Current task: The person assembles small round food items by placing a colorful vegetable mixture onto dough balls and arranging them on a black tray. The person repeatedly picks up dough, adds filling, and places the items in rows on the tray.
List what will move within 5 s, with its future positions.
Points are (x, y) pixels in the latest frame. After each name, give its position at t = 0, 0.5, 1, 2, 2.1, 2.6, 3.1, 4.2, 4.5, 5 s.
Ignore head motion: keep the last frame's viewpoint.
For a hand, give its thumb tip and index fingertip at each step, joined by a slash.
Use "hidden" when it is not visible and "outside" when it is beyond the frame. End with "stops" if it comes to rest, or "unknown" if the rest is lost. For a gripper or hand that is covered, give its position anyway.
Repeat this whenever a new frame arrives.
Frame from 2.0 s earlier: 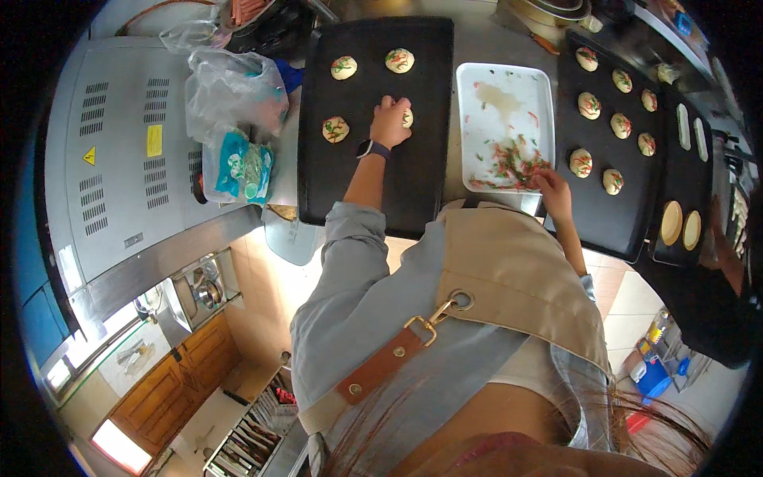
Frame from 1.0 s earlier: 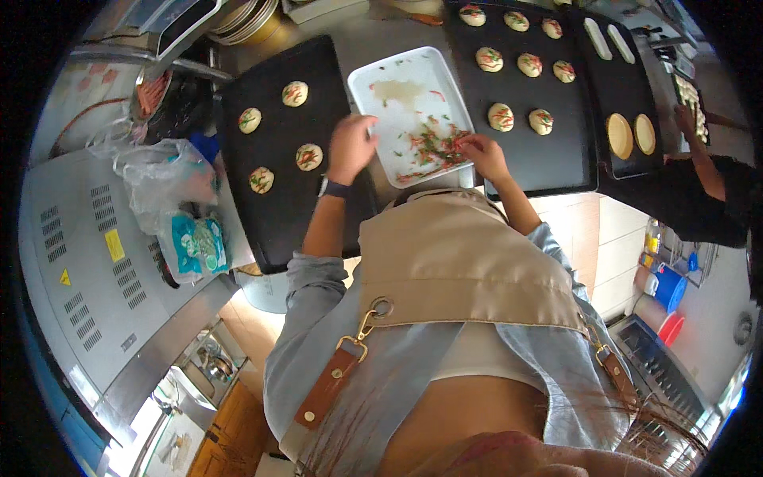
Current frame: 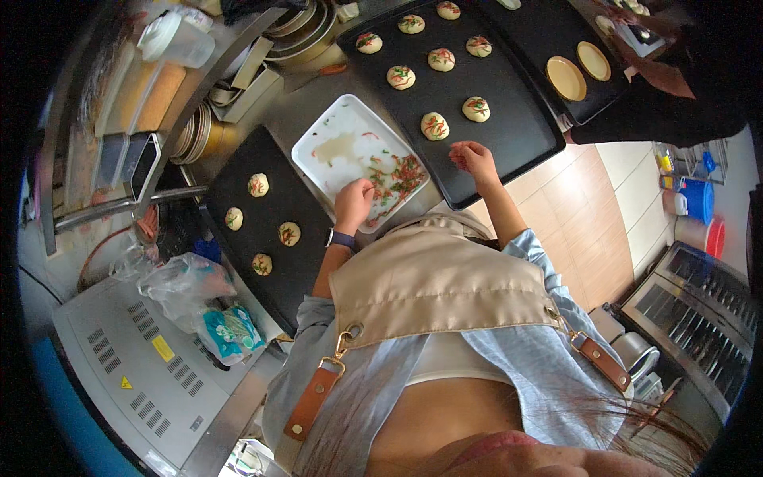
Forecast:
pinch of red and green vegetable strips: (373, 188) (396, 63) (404, 23) (449, 13) (451, 13) hidden hidden hidden hidden hidden
left hand: (372, 189)/(369, 187) (393, 64)/(389, 62) (401, 20)/(398, 20) (449, 9)/(448, 8) (448, 10)/(449, 6) (383, 72)/(384, 67) (379, 200)/(376, 196) (399, 92)/(396, 90) (451, 45)/(448, 45) (473, 48)/(473, 46)
right hand: (458, 146)/(451, 147) (474, 163)/(467, 162) (465, 166)/(460, 164) (463, 163)/(459, 162) (463, 161)/(458, 161) (461, 155)/(457, 155) (461, 173)/(458, 173) (472, 173)/(468, 172) (477, 177)/(472, 176) (478, 177)/(474, 176)

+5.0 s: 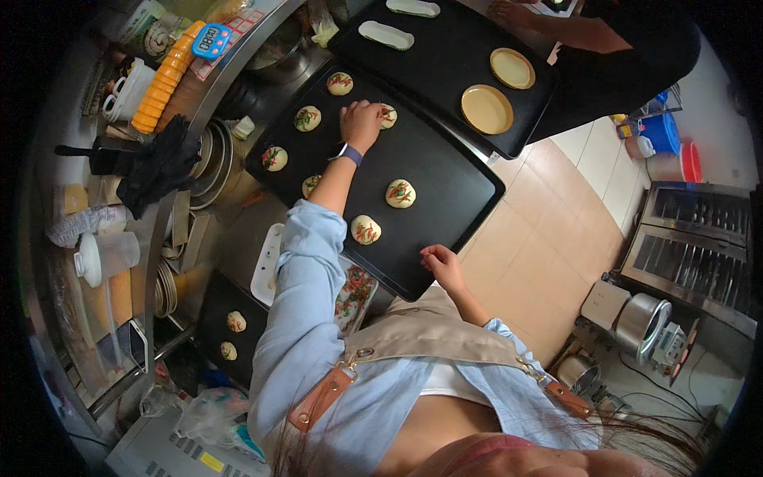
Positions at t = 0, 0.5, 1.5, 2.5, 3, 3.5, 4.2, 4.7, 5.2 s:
pinch of red and green vegetable strips: hidden hidden hidden (309, 231) (336, 84) (337, 83) (341, 81) stops
left hand: (378, 116)/(378, 113) (371, 129)/(369, 119) (342, 269)/(339, 262) (312, 225)/(309, 224) (333, 87)/(329, 87) (336, 89)/(332, 87) (339, 81)/(336, 75) stops
right hand: (426, 254)/(422, 254) (424, 246)/(420, 246) (405, 241)/(401, 241) (407, 249)/(403, 249) (417, 250)/(413, 251) (410, 250)/(405, 250) stops

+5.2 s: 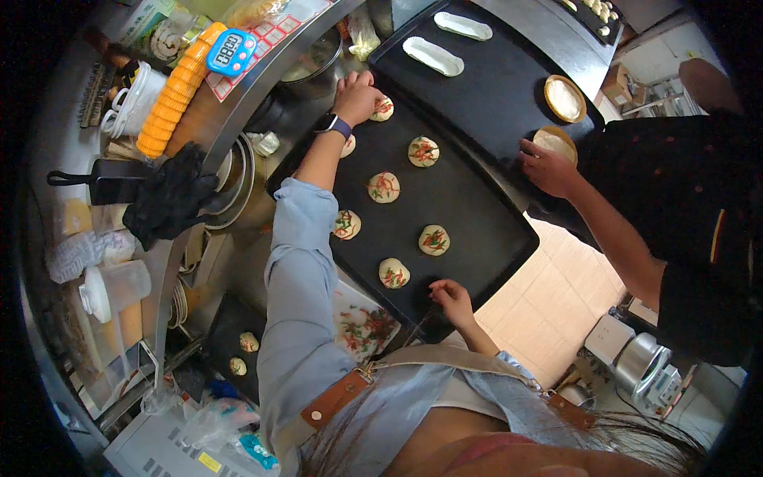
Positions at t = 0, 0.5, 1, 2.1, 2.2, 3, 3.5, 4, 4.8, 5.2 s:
left hand: (374, 97)/(380, 97) (355, 112)/(356, 107) (358, 99)/(356, 99) (365, 89)/(368, 87) (364, 93)/(368, 92) (357, 104)/(366, 89) (363, 111)/(373, 95) (359, 110)/(365, 94) (365, 106)/(371, 93) (364, 101)/(365, 91)

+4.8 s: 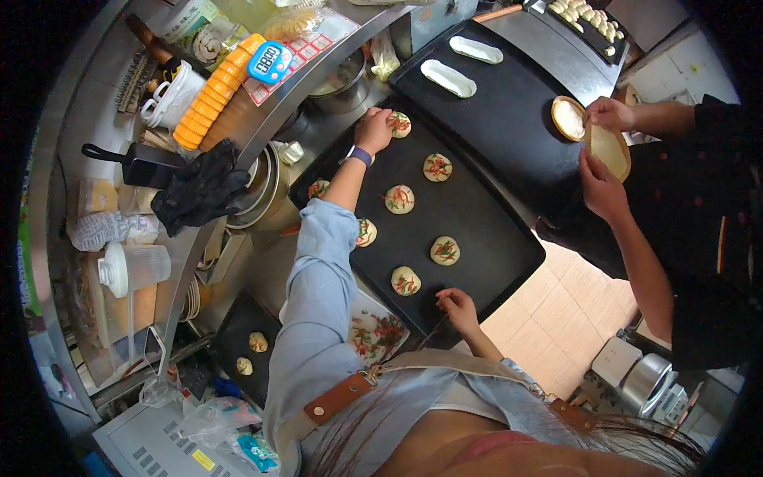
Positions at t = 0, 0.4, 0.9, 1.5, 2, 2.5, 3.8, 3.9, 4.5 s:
left hand: (386, 123)/(392, 111) (385, 119)/(387, 109) (375, 121)/(381, 109) (352, 140)/(358, 133) (351, 173)/(359, 150) (356, 166)/(360, 143) (318, 203)/(319, 190) (312, 193)/(313, 181) (321, 163)/(323, 164)

